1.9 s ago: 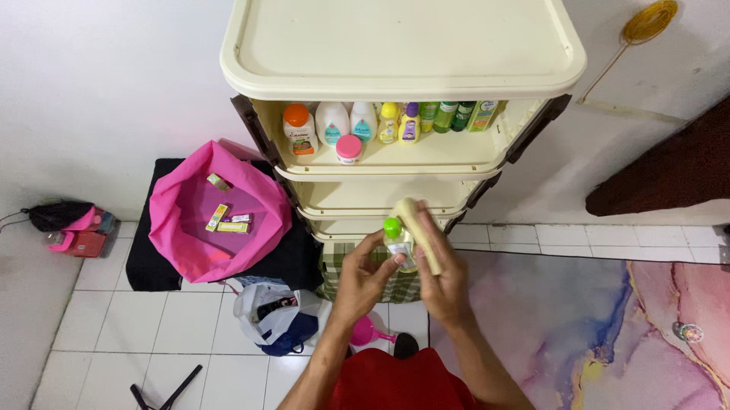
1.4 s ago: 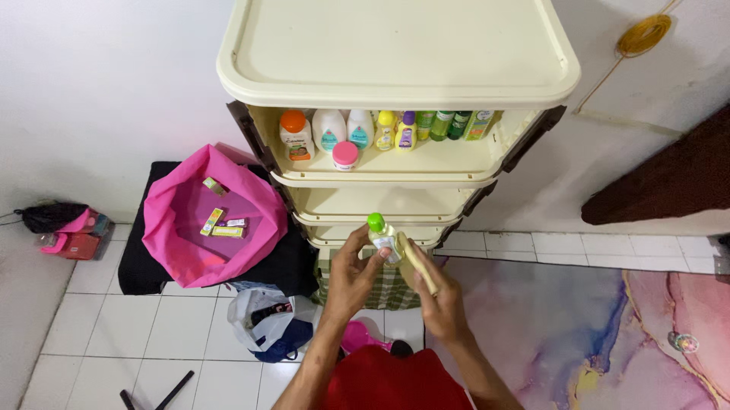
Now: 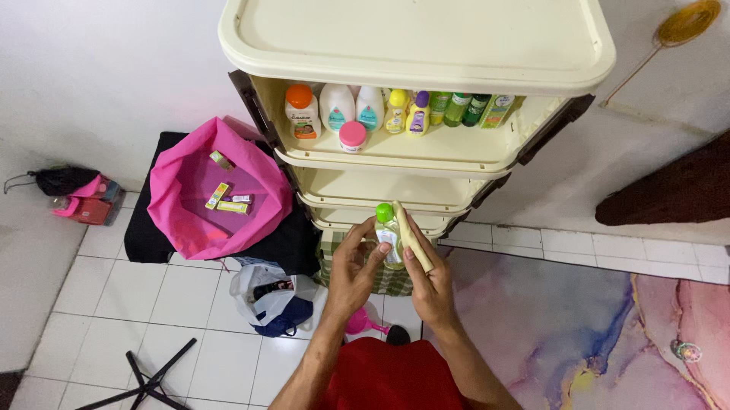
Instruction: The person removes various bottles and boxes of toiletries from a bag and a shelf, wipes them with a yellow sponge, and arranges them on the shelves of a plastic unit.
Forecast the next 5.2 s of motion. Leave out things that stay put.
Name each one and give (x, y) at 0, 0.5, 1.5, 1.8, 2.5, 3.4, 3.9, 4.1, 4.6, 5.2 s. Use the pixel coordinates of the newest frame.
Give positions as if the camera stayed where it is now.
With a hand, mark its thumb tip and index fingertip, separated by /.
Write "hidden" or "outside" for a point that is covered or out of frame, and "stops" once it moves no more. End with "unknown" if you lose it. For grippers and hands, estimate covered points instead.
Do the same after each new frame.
small clear bottle with green cap: (388, 235) (393, 225) (372, 185) (367, 185) (368, 187) (397, 200) (411, 211) (419, 218) (444, 197) (439, 120)
folded yellow sponge cloth: (413, 237) (423, 230) (402, 214) (410, 159) (391, 153) (397, 159) stops
left hand: (390, 247)/(381, 218) (392, 235)/(382, 213) (376, 196)/(364, 178) (371, 195)/(361, 171) (372, 196)/(363, 172) (384, 209)/(388, 185) (403, 220)/(403, 193) (411, 225)/(409, 203) (422, 204)/(422, 186) (413, 111)/(412, 92)
right hand: (408, 249)/(409, 217) (423, 242)/(426, 213) (401, 229)/(405, 196) (426, 186)/(414, 143) (381, 182)/(383, 148) (395, 225)/(406, 192) (410, 235)/(422, 209) (416, 238)/(428, 215) (432, 211)/(442, 192) (433, 135)/(443, 121)

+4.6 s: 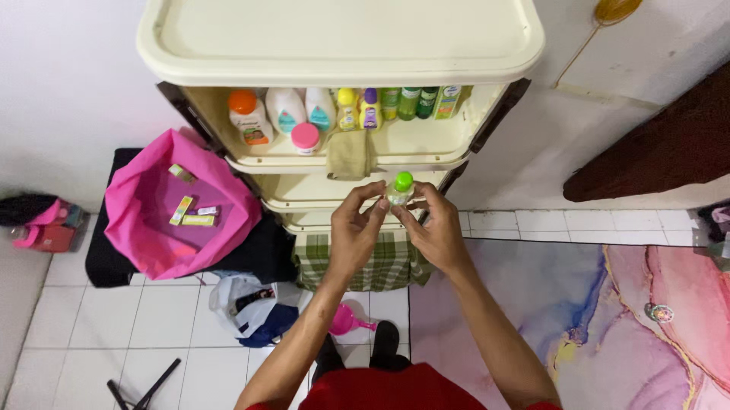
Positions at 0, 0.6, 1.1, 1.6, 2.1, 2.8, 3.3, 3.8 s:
small clear bottle with green cap: (399, 194) (397, 115) (393, 116) (394, 117) (393, 117) (402, 114) stops
left hand: (384, 202)/(383, 184) (368, 108)/(364, 89) (370, 109)/(373, 98) (368, 110)/(369, 97) (369, 109)/(368, 98) (365, 156)/(360, 130) (323, 262)/(301, 232) (249, 326)/(221, 305)
right hand: (394, 208)/(402, 188) (395, 131)/(404, 116) (391, 128)/(400, 116) (392, 130)/(402, 116) (392, 130)/(405, 111) (396, 177)/(405, 161) (379, 254)/(378, 228) (304, 294)/(297, 272)

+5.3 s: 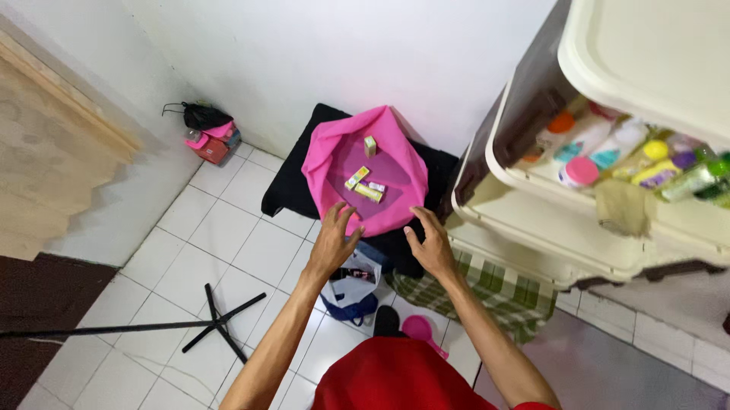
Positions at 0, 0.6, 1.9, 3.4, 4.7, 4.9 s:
folded yellow sponge cloth: (624, 207) (624, 207) (624, 207) (624, 207) (624, 207) (603, 209)
small green baby product box: (370, 146) (370, 146) (378, 164) (414, 271) (626, 288) (634, 287)
left hand: (363, 230)/(355, 208) (365, 183)/(356, 170) (374, 174)/(374, 157) (404, 296)/(402, 259) (546, 240)/(565, 209) (544, 223)/(567, 194)
right hand: (407, 228)/(412, 208) (382, 181)/(388, 164) (385, 161)/(390, 147) (423, 299)/(428, 271) (625, 307)/(618, 289) (633, 306)/(626, 287)

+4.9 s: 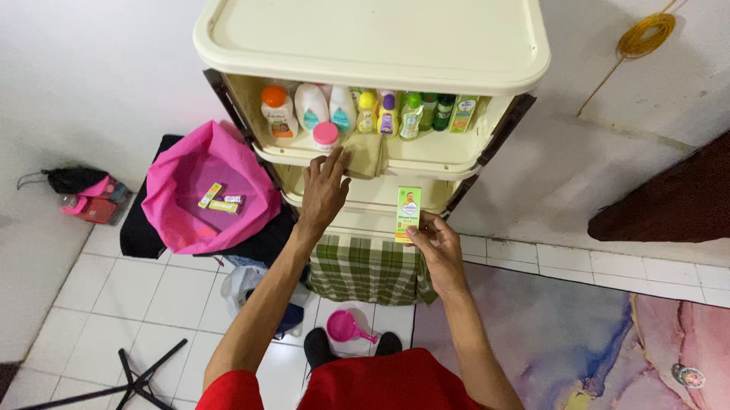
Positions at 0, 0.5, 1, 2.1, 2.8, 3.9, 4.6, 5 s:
folded yellow sponge cloth: (362, 155) (354, 176) (338, 213) (305, 216) (304, 221) (330, 207) (327, 213) (337, 256)
small green baby product box: (407, 214) (401, 205) (364, 215) (354, 230) (353, 229) (355, 229) (356, 240) (378, 218)
left hand: (346, 183)/(346, 152) (344, 166)/(345, 152) (357, 245)/(346, 211) (317, 236)/(304, 198) (317, 244)/(303, 207) (320, 229)/(336, 191) (328, 246)/(331, 205) (341, 272)/(343, 238)
right hand: (409, 230)/(408, 217) (400, 223)/(406, 207) (363, 230)/(367, 217) (354, 247)/(356, 236) (352, 247)/(358, 229) (357, 248)/(364, 227) (357, 255)/(357, 238) (378, 235)/(379, 224)

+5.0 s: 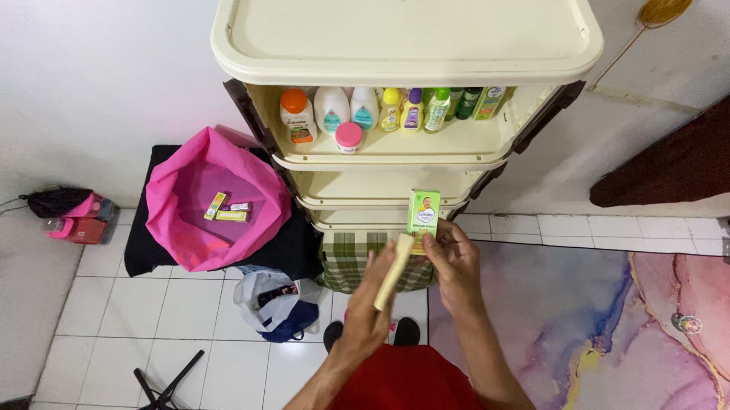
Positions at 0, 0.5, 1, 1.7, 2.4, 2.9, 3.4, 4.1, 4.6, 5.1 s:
folded yellow sponge cloth: (394, 271) (400, 253) (377, 231) (370, 226) (396, 232) (363, 227) (396, 258) (401, 227) (398, 260) (396, 245)
small green baby product box: (423, 221) (411, 217) (400, 237) (407, 234) (411, 228) (419, 225) (419, 221) (412, 245) (416, 211) (405, 209)
left hand: (392, 284)/(395, 250) (404, 278)/(400, 240) (381, 247)/(369, 207) (376, 244)/(364, 208) (404, 251)/(392, 210) (367, 242)/(357, 211) (393, 273)/(403, 245) (393, 249)/(409, 217) (394, 279)/(399, 248) (401, 274)/(398, 237)
right hand: (426, 240)/(424, 227) (415, 243)/(412, 226) (403, 253)/(399, 239) (411, 249)/(407, 235) (409, 251)/(411, 229) (422, 245)/(422, 226) (419, 247)/(423, 229) (407, 256)/(413, 231) (417, 234)/(416, 222) (408, 241)/(411, 217)

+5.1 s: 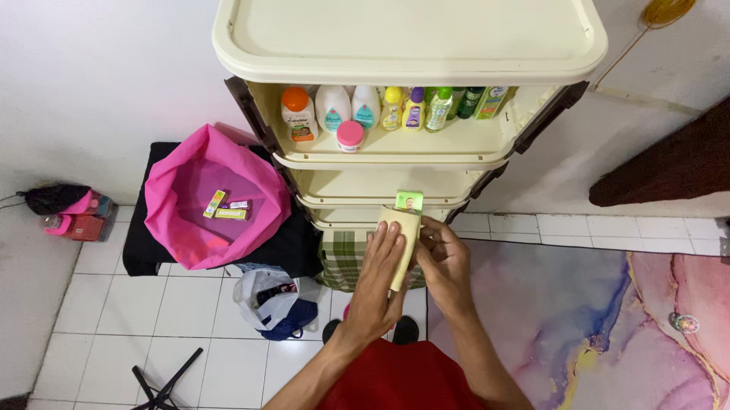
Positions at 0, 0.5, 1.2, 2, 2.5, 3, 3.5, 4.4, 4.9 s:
folded yellow sponge cloth: (400, 245) (390, 265) (427, 255) (400, 251) (427, 234) (415, 236) (401, 251) (425, 227) (415, 250)
small green baby product box: (409, 208) (390, 222) (359, 215) (375, 239) (388, 240) (390, 243) (381, 241) (387, 249) (389, 242)
left hand: (405, 274)/(403, 237) (389, 262)/(374, 205) (356, 221)/(337, 197) (382, 258)/(363, 220) (382, 257)/(377, 232) (388, 259)/(378, 229) (383, 249)/(367, 215) (382, 254)/(371, 221) (381, 245)/(371, 214)
right hand: (413, 241)/(415, 217) (407, 254)/(411, 239) (439, 259)/(442, 246) (411, 273)/(395, 250) (428, 253)/(433, 224) (421, 253)/(420, 223) (406, 271)/(395, 247) (439, 238)/(437, 215) (418, 272)/(416, 244)

